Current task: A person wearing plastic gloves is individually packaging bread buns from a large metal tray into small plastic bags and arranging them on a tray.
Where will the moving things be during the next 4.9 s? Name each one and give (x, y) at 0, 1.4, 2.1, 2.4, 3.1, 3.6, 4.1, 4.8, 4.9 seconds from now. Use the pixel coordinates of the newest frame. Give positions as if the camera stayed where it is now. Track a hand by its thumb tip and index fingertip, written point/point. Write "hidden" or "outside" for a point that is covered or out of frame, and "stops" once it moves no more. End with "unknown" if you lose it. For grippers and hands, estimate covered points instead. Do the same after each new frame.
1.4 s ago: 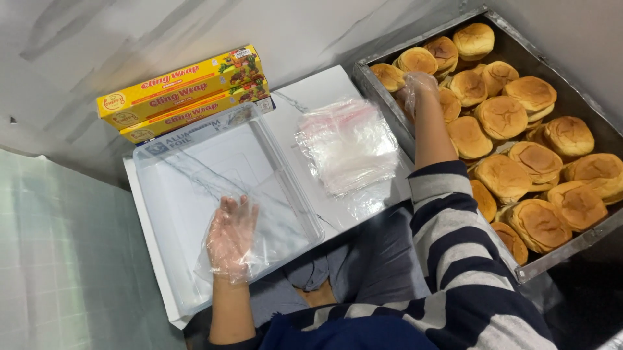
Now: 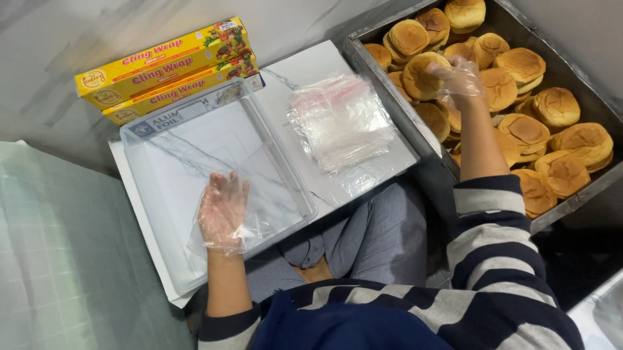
round golden bread bun: (425, 76) (441, 106) (425, 86) (346, 132) (297, 165) (278, 185) (262, 182) (260, 186) (262, 193)
small clear plastic bag: (240, 214) (239, 214) (241, 211) (244, 205) (271, 203) (276, 200) (267, 192) stops
left hand: (209, 187)/(211, 176) (207, 188)/(209, 177) (202, 185)/(208, 172) (200, 187)/(208, 169) (223, 185)/(236, 172) (233, 180)/(245, 162) (244, 190)/(239, 181) (238, 191)/(235, 174) (242, 190)/(242, 174)
right hand: (430, 68)/(437, 68) (450, 91)/(452, 89) (447, 83)/(441, 80) (361, 131)/(354, 110) (318, 154)/(311, 144) (295, 165)/(291, 159) (305, 174)/(303, 168) (304, 163)/(305, 166) (301, 165)/(304, 168)

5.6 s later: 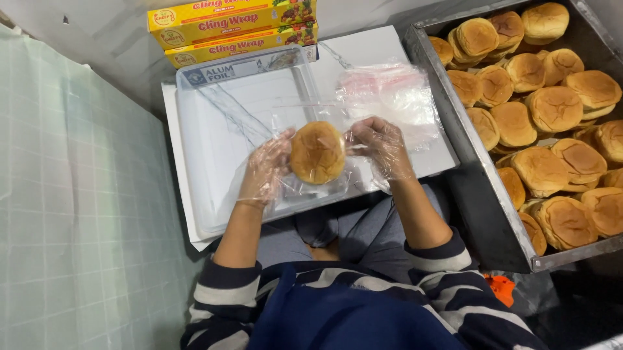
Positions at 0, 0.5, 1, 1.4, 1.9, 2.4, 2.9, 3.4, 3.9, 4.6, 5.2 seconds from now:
round golden bread bun: (317, 153) (306, 154) (308, 154) (310, 160) (329, 146) (331, 145) (349, 147) (350, 151) (352, 149) (356, 148) (341, 158)
small clear plastic bag: (317, 153) (310, 146) (309, 144) (309, 148) (323, 140) (327, 139) (348, 138) (350, 139) (352, 140) (356, 146) (341, 158)
left hand: (281, 146)/(290, 131) (259, 135)/(271, 125) (258, 141)/(271, 131) (264, 141)/(278, 132) (276, 141)/(278, 134) (290, 129)/(290, 130) (306, 123)/(298, 123) (303, 129)/(303, 139) (309, 131)/(312, 122) (308, 128)/(311, 131) (322, 148)/(320, 136)
right hand: (355, 127)/(357, 130) (341, 146)/(341, 136) (342, 148)/(344, 145) (348, 135)/(347, 134) (359, 113)/(360, 122) (374, 111)/(374, 122) (392, 121)/(394, 129) (390, 127)/(382, 130) (393, 125)/(385, 123) (389, 114)/(383, 120) (375, 115)/(370, 120)

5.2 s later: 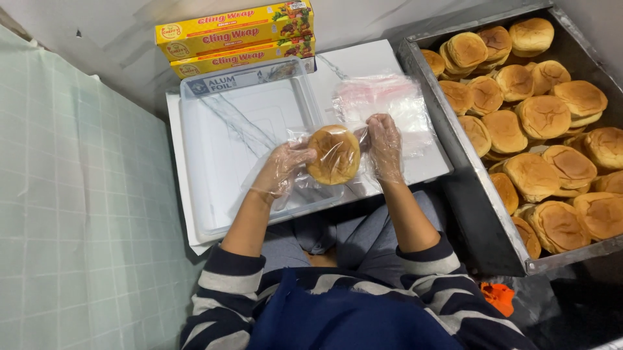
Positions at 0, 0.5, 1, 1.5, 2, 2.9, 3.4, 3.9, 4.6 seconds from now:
round golden bread bun: (333, 155) (294, 140) (264, 97) (276, 94) stops
small clear plastic bag: (333, 155) (296, 140) (266, 97) (276, 94) stops
small clear plastic bag: hidden hidden hidden hidden hidden (384, 119) (386, 120) (385, 127) (357, 143)
left hand: (319, 150)/(317, 139) (285, 143)/(282, 139) (256, 99)/(251, 97) (260, 93)/(253, 96) (245, 94)/(237, 95) (285, 152)/(272, 135) (296, 154)/(287, 141) (330, 155)/(319, 137) (335, 137)/(314, 121)
right hand: (369, 118)/(365, 123) (369, 116)/(367, 116) (380, 132)/(383, 128) (382, 135)/(385, 130) (404, 131)/(411, 126) (390, 139)/(412, 129) (420, 121)/(420, 122) (398, 143)/(401, 139) (360, 166)/(364, 149)

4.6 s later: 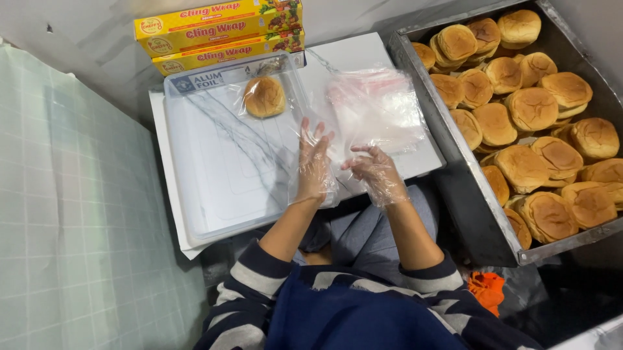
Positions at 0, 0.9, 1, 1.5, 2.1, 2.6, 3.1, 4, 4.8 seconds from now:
small clear plastic bag: (349, 141) (332, 145) (332, 145) (328, 150) (323, 158) (320, 163) (315, 165) (304, 175) (300, 177)
left hand: (325, 136)/(303, 119) (289, 146)/(305, 137) (288, 147)/(304, 138) (293, 152)/(305, 138) (286, 152)/(299, 137) (280, 148)/(297, 135) (269, 142)/(296, 132) (280, 147)/(298, 125) (279, 139)/(296, 127)
right hand: (352, 165)/(356, 147) (361, 136)/(365, 131) (359, 137)/(363, 133) (362, 136)/(361, 133) (353, 147)/(349, 144) (357, 147)/(340, 144) (371, 136)/(340, 138) (359, 153)/(325, 149) (343, 149)/(308, 150)

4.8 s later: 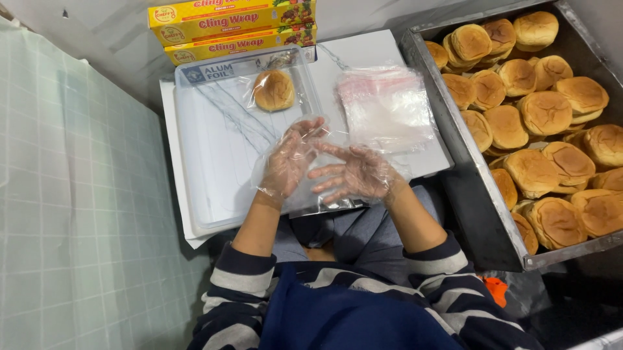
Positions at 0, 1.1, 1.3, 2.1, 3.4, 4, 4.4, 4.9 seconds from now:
round golden bread bun: (471, 42) (471, 42) (471, 42) (476, 28) (342, 127) (326, 127) (317, 136) (321, 141)
small clear plastic bag: (310, 170) (275, 165) (274, 164) (268, 165) (295, 152) (311, 154) (312, 153) (313, 159)
left hand: (291, 131)/(308, 120) (235, 130)/(247, 123) (234, 129)/(246, 123) (230, 131)/(241, 125) (239, 121)/(254, 111) (280, 131)/(296, 124) (275, 134)/(296, 130) (288, 148)/(298, 136)
right hand: (355, 144)/(319, 144) (510, 36)/(510, 40) (507, 33)/(508, 29) (493, 21)/(494, 20) (366, 110)/(358, 99) (357, 125)/(355, 106) (345, 131)/(343, 121) (347, 131)/(337, 113)

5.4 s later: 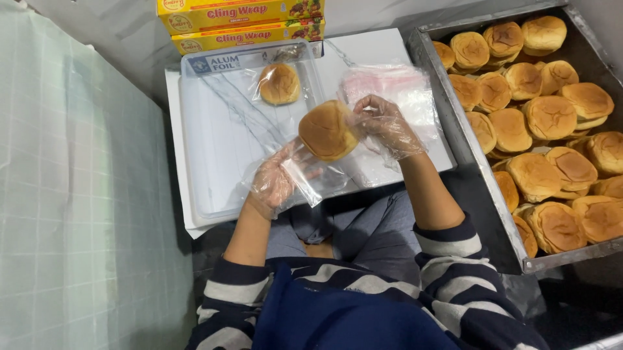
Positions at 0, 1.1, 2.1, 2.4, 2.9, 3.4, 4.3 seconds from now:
round golden bread bun: (329, 130) (304, 139) (305, 138) (305, 138) (303, 130) (310, 152) (274, 78)
small clear plastic bag: (316, 156) (306, 148) (303, 125) (302, 125) (301, 124) (307, 150) (276, 78)
left hand: (288, 145)/(303, 135) (263, 132)/(273, 118) (261, 122)/(263, 119) (259, 121)/(247, 127) (258, 125)/(264, 124) (266, 123)/(270, 125) (258, 72)/(254, 72)
right hand: (359, 125)/(355, 112) (342, 116)/(344, 116) (349, 120)/(351, 122) (348, 119)/(345, 111) (343, 115)/(338, 114) (337, 116)/(335, 121) (360, 120)/(370, 100)

